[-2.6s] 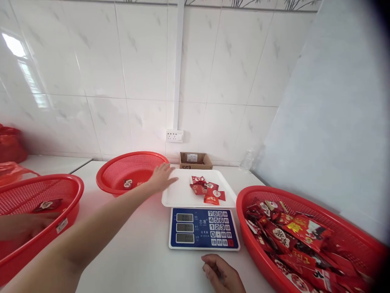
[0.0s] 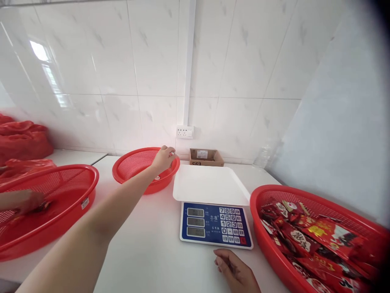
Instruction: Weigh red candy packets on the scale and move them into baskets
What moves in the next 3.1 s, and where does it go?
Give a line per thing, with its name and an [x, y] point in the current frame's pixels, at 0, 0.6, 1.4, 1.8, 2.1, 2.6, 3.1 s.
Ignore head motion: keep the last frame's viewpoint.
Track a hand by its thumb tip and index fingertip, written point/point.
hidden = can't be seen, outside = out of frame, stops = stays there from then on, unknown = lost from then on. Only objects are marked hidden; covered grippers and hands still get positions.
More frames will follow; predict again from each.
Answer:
pair of small red candy packets: [170, 155] [168, 168] stops
red candy packet with white circle: hidden hidden hidden hidden hidden [279, 189] [200, 182]
red and yellow candy packet: hidden hidden [319, 223] [319, 223] [319, 223] [286, 204] [223, 183]
left hand: [176, 154]/[176, 153] [161, 164]/[163, 160] [172, 214]/[175, 207] [170, 214]/[174, 209] [170, 213]/[173, 210] [170, 213]/[174, 211] [166, 209]/[171, 209]
right hand: [216, 257]/[212, 255] [213, 257]/[210, 255] [303, 263]/[283, 242] [313, 226]/[307, 227] [284, 243]/[278, 225] [278, 190]/[277, 189] [217, 173]/[218, 172]

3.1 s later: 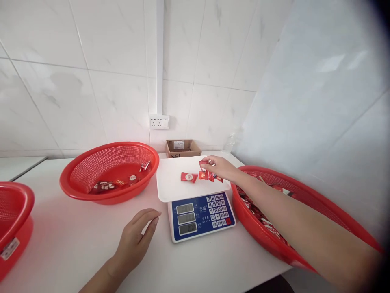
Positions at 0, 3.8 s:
red and yellow candy packet: [208, 174] [197, 168]
left hand: [155, 220]/[160, 217] [141, 206]/[141, 201]
right hand: [202, 165]/[202, 163] [265, 171]/[258, 165]

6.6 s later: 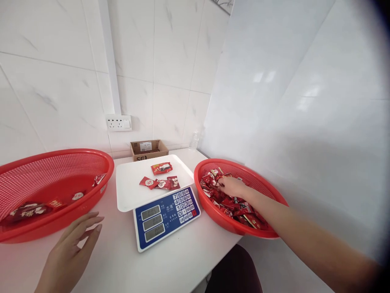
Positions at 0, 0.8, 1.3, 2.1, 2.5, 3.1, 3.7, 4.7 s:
right hand: [218, 188]/[220, 188] [179, 165]/[180, 165] [233, 185]/[232, 187] [226, 180]/[221, 179] [209, 184]/[209, 184] [172, 173]/[171, 171] [155, 178]/[157, 166] [167, 183]/[165, 175]

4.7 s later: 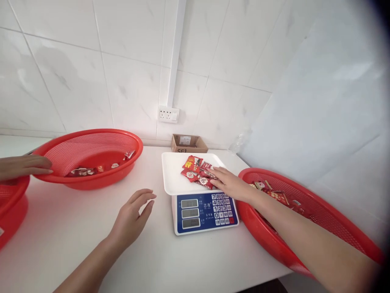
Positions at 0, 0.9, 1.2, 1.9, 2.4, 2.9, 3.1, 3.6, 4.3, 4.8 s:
red plastic basket: [11, 208] [11, 208] [11, 208] [11, 208] [11, 208] [11, 208] [11, 208] [11, 208] [129, 158] [121, 161]
left hand: [151, 202]/[155, 198] [168, 202]/[170, 198] [198, 186]/[201, 182] [214, 161]/[212, 162] [212, 184]/[203, 160] [223, 182]/[213, 167] [218, 183]/[208, 169] [213, 173]/[207, 160] [150, 168]/[142, 167] unknown
right hand: [210, 179]/[206, 170] [228, 250]/[222, 248] [230, 250]/[222, 249] [233, 253]/[224, 250] [233, 251]/[224, 248] [232, 250]/[224, 248] [230, 250]/[224, 248] [230, 252]/[223, 248] stops

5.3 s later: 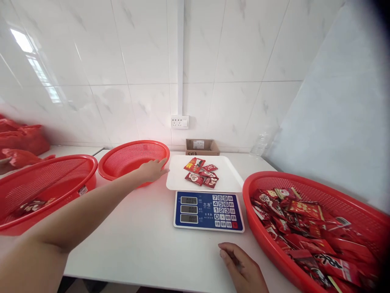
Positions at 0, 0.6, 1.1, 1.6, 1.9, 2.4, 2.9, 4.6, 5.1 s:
red and yellow candy packet: [194, 164] [173, 156] [158, 149] [142, 169] [142, 169] [142, 169] hidden hidden hidden
small bunch of red candy packets: [210, 176] [210, 176] [210, 176] [214, 173] [210, 169] [148, 155] [142, 169] stops
left hand: [172, 169]/[169, 159] [213, 179]/[207, 170] [166, 148]/[164, 147] [223, 179]/[220, 163] [217, 173]/[213, 168] [153, 155]/[151, 145] [132, 193]/[131, 178] [176, 187]/[177, 172] [182, 169]/[180, 156]
right hand: [221, 252]/[217, 249] [221, 250]/[218, 249] [222, 251]/[218, 250] [222, 249]/[218, 249] [221, 248]/[219, 249] [220, 251]/[218, 249] [219, 245]/[216, 246] [305, 237]/[283, 225] [270, 204]/[266, 186]

